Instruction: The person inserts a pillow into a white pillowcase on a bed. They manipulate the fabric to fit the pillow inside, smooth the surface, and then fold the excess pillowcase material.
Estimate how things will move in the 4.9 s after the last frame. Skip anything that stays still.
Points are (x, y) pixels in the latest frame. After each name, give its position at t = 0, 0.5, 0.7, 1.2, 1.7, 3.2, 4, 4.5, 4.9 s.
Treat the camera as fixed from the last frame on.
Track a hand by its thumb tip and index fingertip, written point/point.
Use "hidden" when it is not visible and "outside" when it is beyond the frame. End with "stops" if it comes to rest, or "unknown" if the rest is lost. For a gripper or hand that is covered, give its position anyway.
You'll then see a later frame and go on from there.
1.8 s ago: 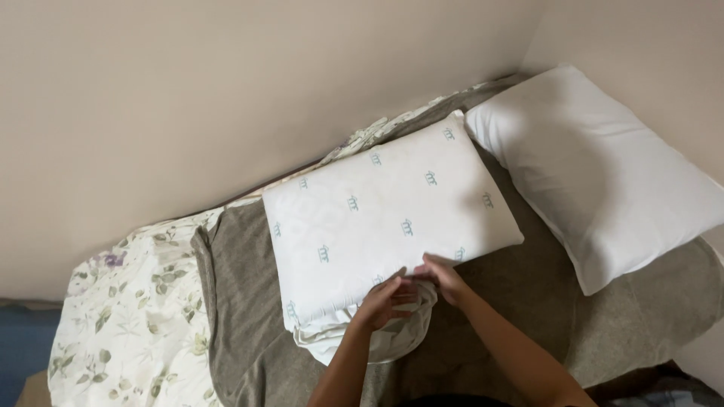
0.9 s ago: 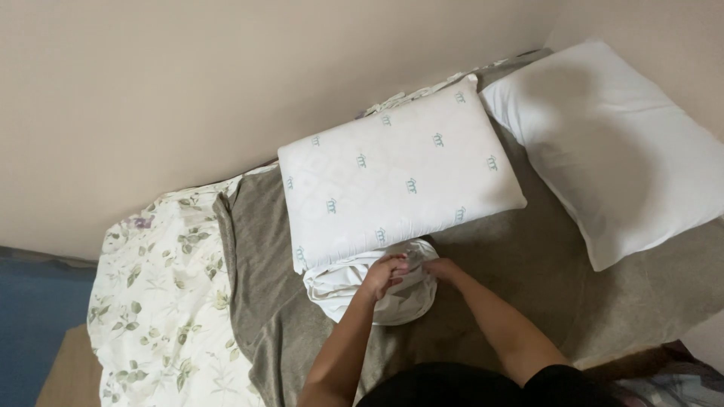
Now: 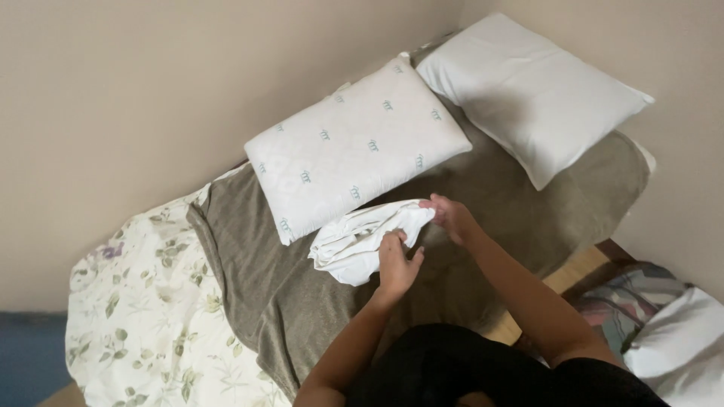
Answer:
white pillowcase: (365, 237) (415, 232) (444, 233) (490, 254) (555, 257) (583, 255) (551, 261) (578, 262) (563, 232)
left hand: (417, 248)/(404, 238) (405, 225)/(401, 218) (413, 215)/(410, 209) (422, 190)/(424, 201) (481, 218)/(483, 205) (507, 220)/(484, 206) (471, 168)/(470, 180) (490, 189)/(467, 174) (497, 248)/(472, 241)
right hand: (428, 203)/(425, 197) (453, 205)/(449, 182) (450, 221)/(457, 179) (479, 216)/(474, 210) (497, 178)/(483, 185) (516, 178)/(501, 180) (480, 246)/(497, 236) (517, 191)/(512, 194) (546, 152)/(537, 157)

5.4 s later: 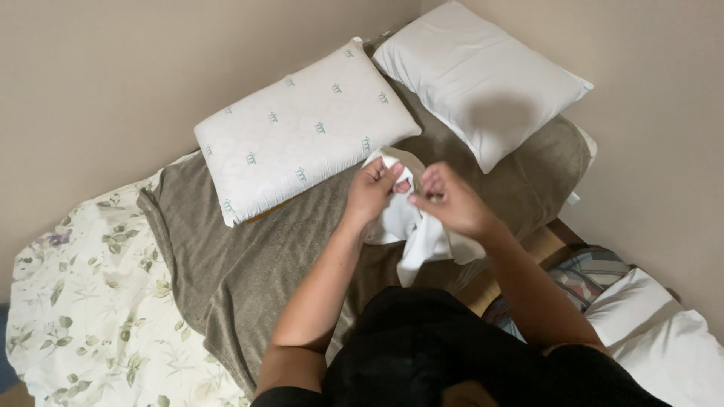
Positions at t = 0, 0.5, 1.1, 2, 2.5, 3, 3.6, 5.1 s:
white pillowcase: (413, 224) (415, 183) (388, 180) (406, 198) (397, 200) (411, 208) (390, 202) (386, 199)
left hand: (402, 163)/(399, 172) (383, 132)/(386, 138) (270, 110)/(279, 116) (387, 151)/(390, 149) (369, 146)/(373, 142) (404, 170)/(404, 151) (368, 137)/(371, 135) (370, 146)/(368, 151)
right hand: (412, 202)/(423, 178) (394, 208)/(421, 197) (461, 156)/(471, 151) (429, 175)/(434, 162) (410, 192)/(411, 178) (408, 161)/(415, 155) (412, 178)/(414, 172) (422, 170)/(420, 167)

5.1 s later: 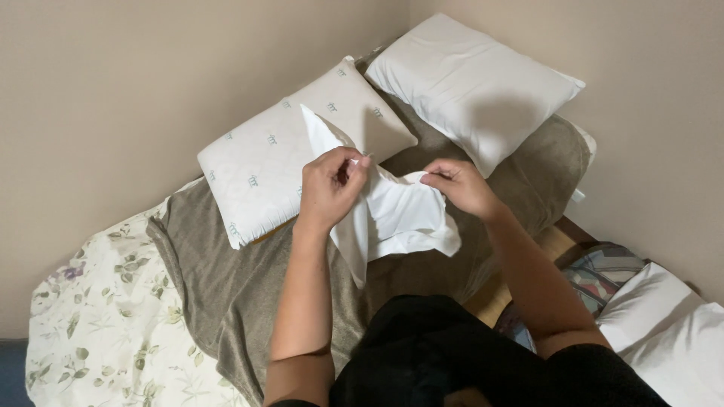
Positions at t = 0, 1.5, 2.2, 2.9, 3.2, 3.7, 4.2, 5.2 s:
white pillowcase: (387, 210) (370, 207) (326, 211) (336, 201) (358, 208) (388, 235) (387, 238) (377, 246)
left hand: (368, 160)/(366, 165) (350, 135)/(345, 152) (255, 129)/(264, 144) (232, 141)/(241, 152) (306, 152)/(308, 168) (359, 175)/(345, 194) (365, 187)/(342, 205) (355, 192)/(356, 187)
right hand: (421, 179)/(419, 177) (409, 205)/(412, 195) (395, 239)/(410, 232) (454, 150)/(439, 162) (424, 153)/(407, 150) (403, 168)/(392, 170) (398, 168)/(398, 124) (361, 180)/(357, 172)

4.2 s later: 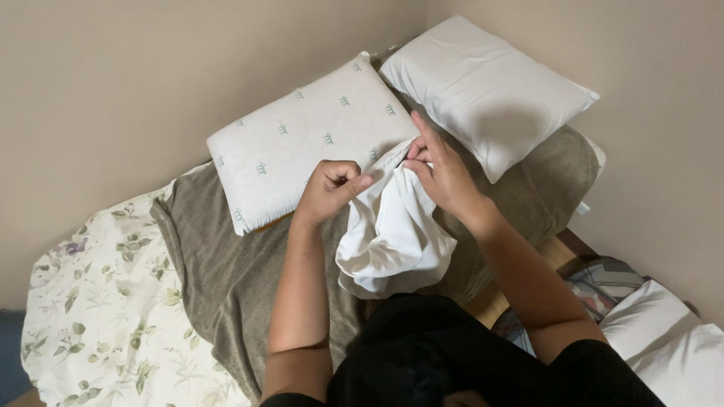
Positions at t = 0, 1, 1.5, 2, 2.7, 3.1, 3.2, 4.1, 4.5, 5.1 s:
white pillowcase: (394, 232) (382, 239) (365, 236) (338, 235) (352, 231) (370, 206) (375, 200) (435, 174) (386, 196) (385, 197)
left hand: (374, 179)/(350, 195) (364, 183)/(365, 179) (344, 198)/(347, 193) (328, 191)/(330, 187) (332, 203)/(339, 192) (348, 213)/(344, 215) (349, 213)/(348, 213) (334, 178)/(335, 164) (321, 151)/(324, 146) (326, 156)/(330, 150)
right hand: (409, 162)/(412, 117) (370, 172)/(367, 163) (368, 179)/(366, 176) (349, 207)/(342, 196) (369, 174)/(369, 166) (400, 134)/(399, 127) (408, 128)/(406, 122) (533, 85)/(532, 76) (488, 124)/(486, 121) (474, 124)/(473, 116)

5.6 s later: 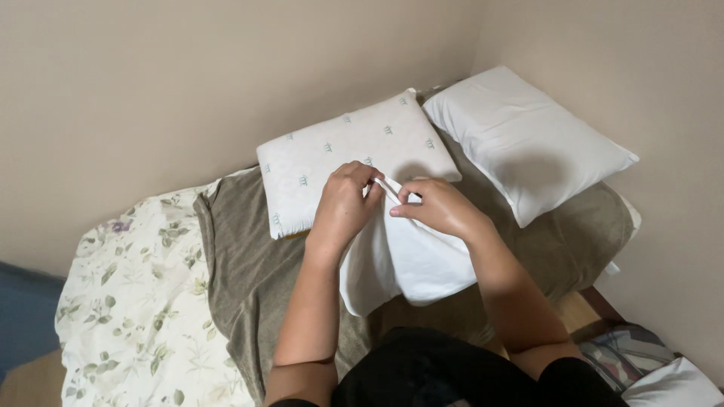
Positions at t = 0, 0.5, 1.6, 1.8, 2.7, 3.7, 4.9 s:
white pillowcase: (402, 251) (393, 250) (386, 244) (386, 247) (407, 231) (391, 245) (298, 276)
left hand: (378, 186)/(382, 182) (364, 177)/(368, 173) (380, 199)/(383, 178) (381, 197)/(381, 186) (373, 181)/(373, 173) (394, 205)/(393, 198) (291, 241)/(298, 216)
right hand: (395, 211)/(399, 206) (390, 217)/(389, 212) (392, 197)/(390, 192) (393, 199)/(391, 195) (417, 203)/(417, 201) (409, 212)/(411, 207) (309, 230)/(314, 224)

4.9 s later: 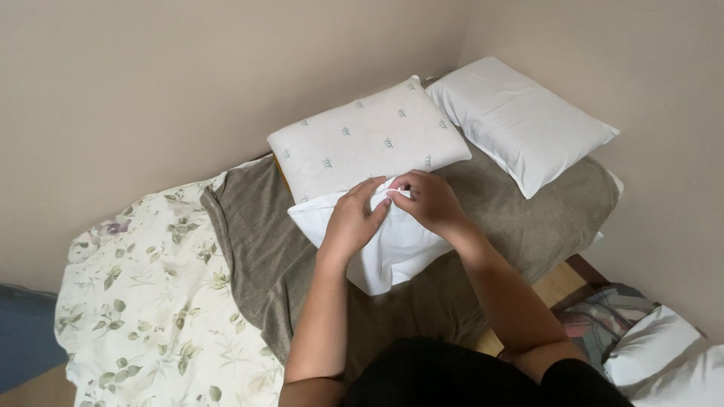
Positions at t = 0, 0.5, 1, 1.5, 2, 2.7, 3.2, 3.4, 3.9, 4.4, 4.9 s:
white pillowcase: (387, 240) (383, 246) (378, 245) (384, 251) (378, 246) (359, 248) (369, 235) (371, 244) (394, 236) (433, 217) (444, 198)
left hand: (385, 203)/(385, 181) (366, 198)/(360, 198) (372, 206)/(369, 206) (384, 210)/(377, 210) (373, 197)/(364, 202) (340, 181)/(335, 189) (341, 180)/(324, 163) (378, 195)/(384, 175) (384, 167)/(399, 152) (411, 145)/(400, 165) (385, 133)/(378, 150)
right hand: (393, 194)/(394, 189) (374, 194)/(377, 190) (377, 204)/(379, 198) (386, 209)/(393, 203) (386, 208)/(393, 194) (368, 214)/(374, 214) (372, 197)/(387, 200) (372, 204)/(379, 202) (380, 199)/(388, 194) (422, 191)/(424, 184) (433, 172)/(432, 167)

